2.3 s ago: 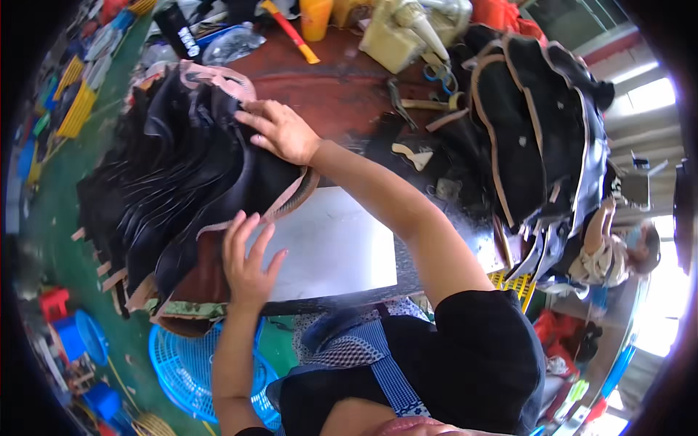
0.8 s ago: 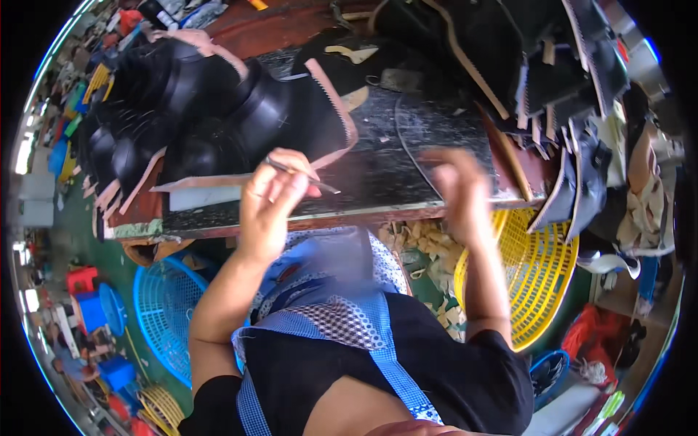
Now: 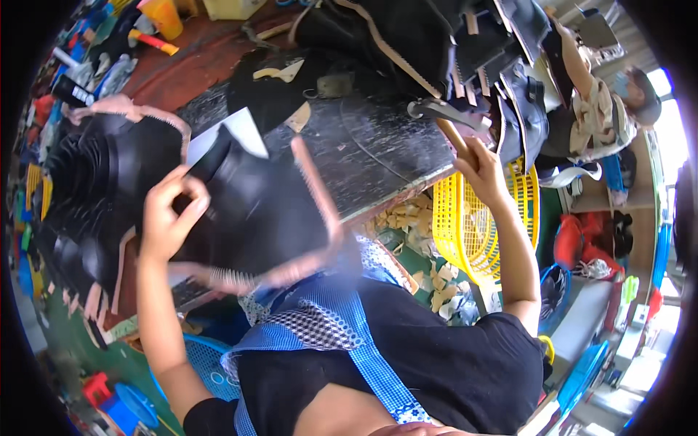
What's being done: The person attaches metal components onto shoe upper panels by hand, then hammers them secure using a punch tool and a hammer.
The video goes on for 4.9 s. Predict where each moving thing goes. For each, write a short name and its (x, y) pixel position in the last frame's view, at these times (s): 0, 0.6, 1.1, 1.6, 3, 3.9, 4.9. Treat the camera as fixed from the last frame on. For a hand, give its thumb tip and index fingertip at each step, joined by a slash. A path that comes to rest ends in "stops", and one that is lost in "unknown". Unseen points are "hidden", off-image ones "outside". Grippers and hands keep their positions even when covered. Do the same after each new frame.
wooden-handled hammer: (449, 125) (221, 161) (233, 162) (232, 169) (170, 75) (176, 72) (146, 45)
small metal punch: (200, 215) (156, 213) (171, 195) (173, 200) (197, 187) (199, 178) (198, 192)
black leather shoe upper panel: (256, 213) (204, 229) stops
left hand: (205, 200)/(195, 204) (162, 219)/(151, 198) (178, 194)/(178, 192) (181, 197)/(182, 194) (200, 195)/(194, 192) (202, 193)/(196, 191) (201, 199)/(197, 195)
right hand: (456, 161)/(459, 144) (257, 169)/(258, 159) (263, 170)/(265, 158) (266, 174)/(264, 161) (211, 112)/(235, 123) (212, 120)/(237, 126) (193, 61)/(223, 90)

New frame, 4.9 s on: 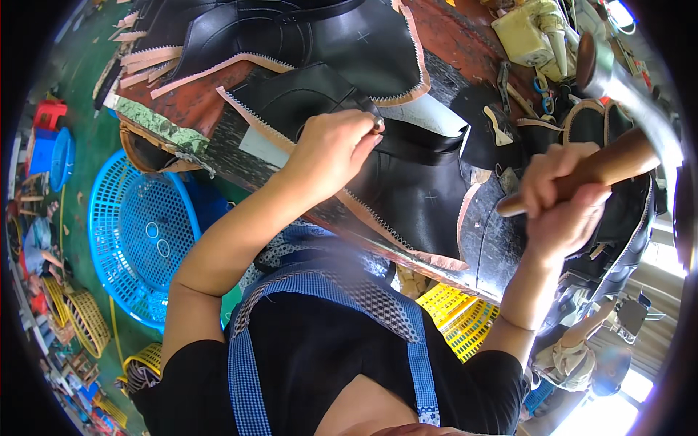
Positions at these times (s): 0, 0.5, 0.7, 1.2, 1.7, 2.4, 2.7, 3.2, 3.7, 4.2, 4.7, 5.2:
wooden-handled hammer: (622, 150) (449, 155) (453, 146) (637, 171) (482, 148) (454, 157) (517, 128) (484, 134) (580, 159) (522, 209) (543, 166) (543, 166)
small metal punch: (378, 125) (356, 112) (357, 113) (381, 121) (372, 112) (372, 113) (376, 113) (369, 117) (404, 127) (377, 93) (369, 97) (363, 100)
left hand: (373, 132)/(374, 126) (373, 126)/(371, 118) (370, 126)/(368, 120) (380, 133)/(379, 126) (379, 118)/(381, 114) (382, 121)/(382, 116) (383, 123)/(381, 117) (381, 123)/(382, 116) (394, 134)/(396, 127) (381, 103)/(386, 114) (371, 65)/(384, 56) (372, 88)/(384, 79)
right hand: (605, 191)/(555, 171) (456, 184)/(462, 192) (460, 176)/(467, 186) (630, 217)/(580, 171) (482, 175)/(478, 189) (460, 183)/(470, 187) (511, 154)/(497, 170) (481, 163)/(481, 181) (521, 182)/(505, 169) (509, 225)/(520, 221) (437, 22)/(436, 15) outside

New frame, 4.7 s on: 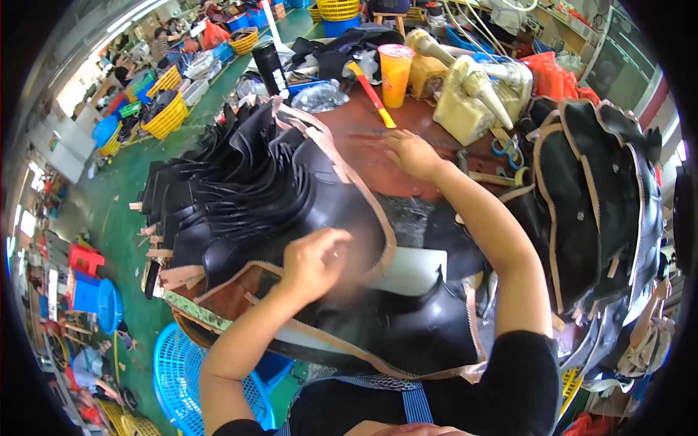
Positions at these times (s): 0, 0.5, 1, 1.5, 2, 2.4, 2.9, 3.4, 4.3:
small metal punch: (351, 275) (349, 275) hidden hidden hidden hidden hidden hidden (349, 229)
clear plastic bag of metal parts: (318, 97) (318, 97) (321, 103) (392, 143) (448, 178) (435, 169) (430, 175) stops
left hand: (341, 250)/(347, 238) (353, 260)/(358, 250) (366, 265)/(369, 253) (381, 222)/(385, 217) (427, 172)/(434, 161) (392, 189)/(402, 187) (383, 188)/(407, 173) (372, 196)/(399, 176) (396, 231)/(389, 225)
right hand: (388, 154)/(384, 146) (354, 126)/(354, 125) (334, 113)/(337, 108) (430, 166)/(429, 165) (453, 171)/(455, 167) (444, 160)/(434, 155) (422, 172)/(424, 166) (431, 158)/(433, 160) (412, 223)/(409, 226)

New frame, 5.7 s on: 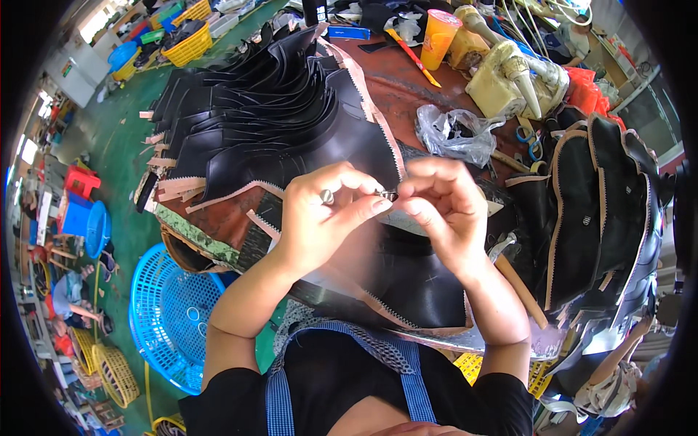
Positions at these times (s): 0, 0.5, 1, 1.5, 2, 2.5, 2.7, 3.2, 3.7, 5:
small metal punch: (327, 197) (324, 215) (328, 208) (345, 210) (353, 204) (356, 199) (363, 204) (379, 216) (396, 228) (356, 257)
black leather shoe upper panel: (382, 278) (382, 278) (382, 278) (382, 278) (382, 278) (382, 278) (373, 264) (346, 280) (346, 285) (406, 209)
small metal ornament: (388, 196) (388, 231) (388, 246) (385, 220) (405, 227) (406, 231) (397, 255) (401, 272) (399, 277) (407, 268)
left hand: (382, 202)/(371, 193) (385, 250)/(392, 215) (382, 241)/(377, 234) (373, 205)/(382, 208) (396, 224)/(397, 221) (395, 214)/(397, 209) (365, 238)/(380, 210) (380, 272)/(381, 251) (389, 278)/(382, 254) (389, 273)/(379, 257)
right hand: (403, 199)/(407, 177) (400, 224)/(389, 219) (391, 253)/(390, 214) (390, 238)/(397, 215) (406, 231)/(405, 225) (401, 240)/(403, 230) (399, 263)/(399, 254) (409, 279)/(410, 269) (407, 282)/(409, 273) (413, 273)/(424, 266)

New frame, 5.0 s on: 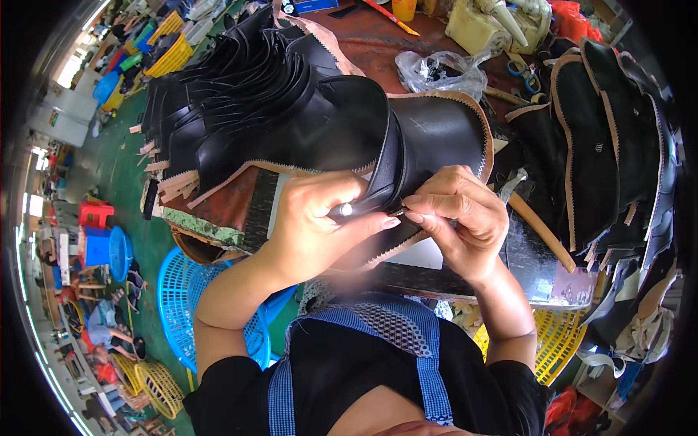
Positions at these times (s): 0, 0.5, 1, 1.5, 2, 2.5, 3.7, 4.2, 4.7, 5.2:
small metal punch: (345, 209) (336, 235) (325, 244) (318, 240) (323, 247) (327, 237) hidden hidden hidden hidden
black leather shoe upper panel: (393, 153) (385, 133) (373, 136) (364, 130) (357, 126) (361, 140) (362, 219) (372, 235) (348, 223) (387, 201)
small metal ornament: (399, 211) (398, 215) (393, 211) (390, 209) (386, 202) (388, 204) hidden hidden hidden hidden
left hand: (384, 222)/(369, 206) (386, 227)/(379, 212) (377, 217)/(366, 208) (373, 212)/(361, 205) (374, 207)/(361, 203) (381, 211)/(364, 206) (372, 258)/(377, 252) (370, 249)/(371, 234) (351, 246)/(351, 243) (364, 205)/(374, 183)
right hand: (408, 217)/(416, 206) (400, 220)/(412, 205) (394, 222)/(406, 208) (391, 216)/(404, 203) (385, 217)/(397, 202) (392, 208)/(398, 195) (412, 253)/(410, 246) (413, 239)/(403, 222) (398, 255)/(389, 221) (438, 211)/(444, 164)

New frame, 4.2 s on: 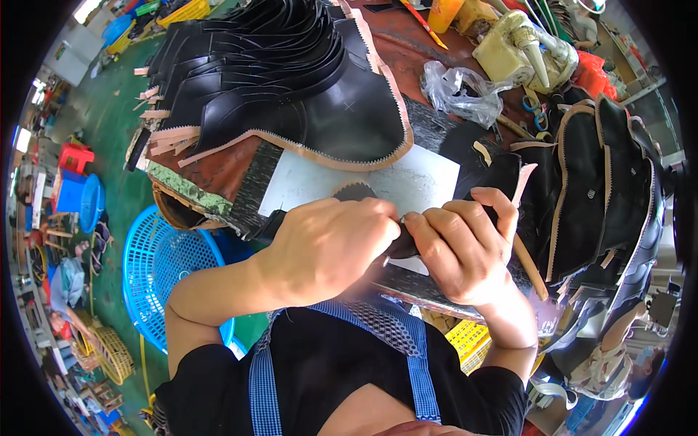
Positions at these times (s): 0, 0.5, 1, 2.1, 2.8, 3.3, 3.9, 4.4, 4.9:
wooden-handled hammer: (526, 259) (526, 259) hidden (438, 205) (445, 207) (440, 191) (440, 236) (430, 220) (527, 330)
black leather shoe upper panel: (387, 229) (365, 212) (422, 198) (366, 197) (359, 194) (358, 189) (355, 192) (368, 191) (513, 179)
left hand: (379, 242)/(388, 228) (360, 236)/(366, 233) (392, 197)/(409, 178) (354, 240)/(372, 220) (354, 241)/(372, 221) (353, 240)/(373, 221) (350, 239)/(361, 221) (350, 237)/(363, 224) (509, 125)/(518, 119)
right hand: (422, 241)/(420, 222) (405, 253)/(406, 218) (456, 218)/(475, 176) (409, 219)/(406, 205) (409, 222)/(404, 207) (402, 208)/(397, 194) (407, 243)/(392, 223) (399, 228)/(389, 213) (575, 277)/(567, 274)

